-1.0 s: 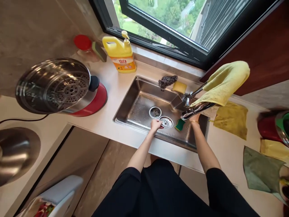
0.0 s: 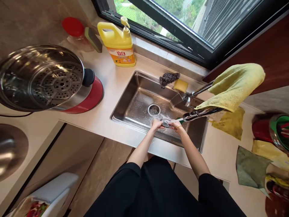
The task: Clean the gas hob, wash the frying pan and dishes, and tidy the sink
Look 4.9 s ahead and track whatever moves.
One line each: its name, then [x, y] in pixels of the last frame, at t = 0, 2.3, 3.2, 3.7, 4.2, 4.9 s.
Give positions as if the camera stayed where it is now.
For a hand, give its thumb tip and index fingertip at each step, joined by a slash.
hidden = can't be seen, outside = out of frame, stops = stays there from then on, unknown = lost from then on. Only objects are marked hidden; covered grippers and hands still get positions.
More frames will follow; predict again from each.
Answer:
left hand: [164, 124]/[164, 123] [157, 126]/[157, 126] [148, 124]/[150, 122] [160, 123]/[163, 122] [156, 122]/[159, 120] [145, 121]/[148, 120]

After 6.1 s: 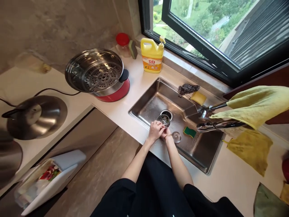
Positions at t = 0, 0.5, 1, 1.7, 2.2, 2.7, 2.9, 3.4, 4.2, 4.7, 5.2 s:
perforated metal strainer basket: [163, 121] [105, 148] [30, 184] [34, 183] [35, 182] [35, 183] [23, 189] [29, 183] [137, 143] [178, 128] [179, 125]
left hand: [165, 128]/[165, 127] [113, 134]/[117, 130] [25, 207]/[29, 201] [28, 203]/[34, 196] [28, 203]/[35, 195] [28, 203]/[35, 195] [24, 205]/[30, 197] [0, 206]/[18, 195] [125, 144]/[131, 139] [173, 126]/[174, 127] [175, 124]/[176, 124]

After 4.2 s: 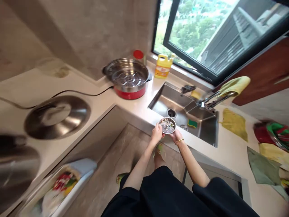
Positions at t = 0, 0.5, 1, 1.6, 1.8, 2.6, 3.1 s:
perforated metal strainer basket: [167, 125] [188, 116] [188, 114] [188, 120] stops
left hand: [160, 125]/[162, 123] [185, 115]/[185, 116] [185, 114]/[184, 116] [185, 118]/[185, 118] stops
right hand: [172, 127]/[169, 127] [206, 105]/[205, 106] [193, 112]/[190, 114] [188, 121]/[190, 121] [187, 120]/[189, 120] [188, 117]/[187, 117] [189, 119]/[187, 118]

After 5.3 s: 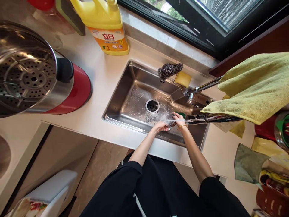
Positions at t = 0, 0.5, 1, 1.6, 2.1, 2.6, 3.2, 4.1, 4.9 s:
perforated metal strainer basket: [170, 124] [168, 124] [164, 123] [165, 118] [168, 121] [163, 123] [165, 123] [163, 126] [165, 126]
left hand: [168, 125]/[169, 126] [164, 121]/[166, 125] [160, 118]/[161, 119] [162, 122]/[162, 112] [165, 124]/[164, 117] [159, 118]/[160, 118] [160, 120]/[163, 118] [159, 121]/[159, 125] [162, 121]/[162, 125]
right hand: [173, 117]/[171, 113] [171, 122]/[170, 119] [165, 114]/[168, 118] [172, 114]/[166, 115] [170, 120]/[170, 120] [164, 121]/[166, 121] [167, 120]/[167, 120] [167, 118]/[167, 117] [166, 123]/[163, 120]

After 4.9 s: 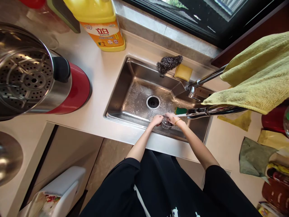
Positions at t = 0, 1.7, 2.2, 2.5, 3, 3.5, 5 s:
perforated metal strainer basket: [166, 122] [168, 114] [144, 110] [138, 108] [153, 101] stops
left hand: [163, 117]/[163, 121] [162, 110]/[166, 109] [143, 112]/[140, 108] [136, 109]/[134, 106] [150, 100]/[149, 99] [148, 102]/[149, 98] [144, 103]/[144, 98]
right hand: [167, 118]/[164, 116] [171, 109]/[170, 107] [169, 121]/[171, 119] unknown

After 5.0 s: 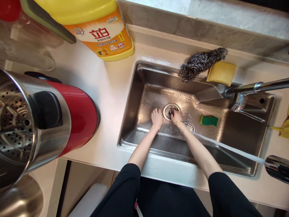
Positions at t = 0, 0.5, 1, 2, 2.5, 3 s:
slotted round metal drain cover: [189, 128] [182, 129] [172, 112] stops
green and yellow sponge: [209, 121] [209, 121] [209, 121] [208, 121] [211, 112] [216, 148]
left hand: [162, 115]/[161, 109] [182, 120]/[180, 110] [169, 115]/[168, 108] [173, 115]/[176, 111] [173, 112]/[173, 110] [170, 117]/[168, 109]
right hand: [173, 114]/[172, 111] [180, 133]/[186, 121] [169, 119]/[176, 109] [207, 125]/[204, 116] [205, 114]/[214, 110] [211, 141]/[213, 142]

